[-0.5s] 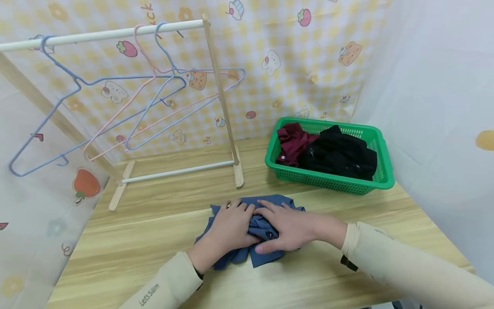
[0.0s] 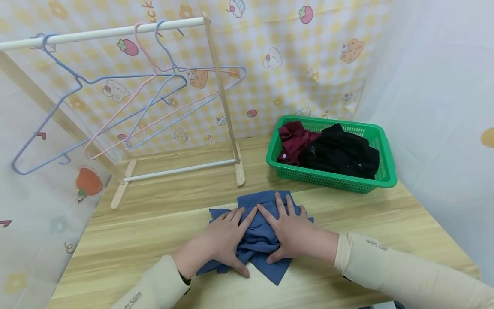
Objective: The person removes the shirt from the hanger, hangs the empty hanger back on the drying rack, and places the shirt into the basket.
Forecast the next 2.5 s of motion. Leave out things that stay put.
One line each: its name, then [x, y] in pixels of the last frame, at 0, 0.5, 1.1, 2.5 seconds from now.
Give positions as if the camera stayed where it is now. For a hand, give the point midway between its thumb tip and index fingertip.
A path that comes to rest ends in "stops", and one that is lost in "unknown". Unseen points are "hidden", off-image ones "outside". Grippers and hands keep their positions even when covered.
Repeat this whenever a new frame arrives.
blue shirt: [259, 233] [257, 232] [262, 221] [319, 149]
left hand: [254, 239] [250, 234] [255, 220] [310, 146]
right hand: [258, 233] [265, 231] [275, 216] [327, 154]

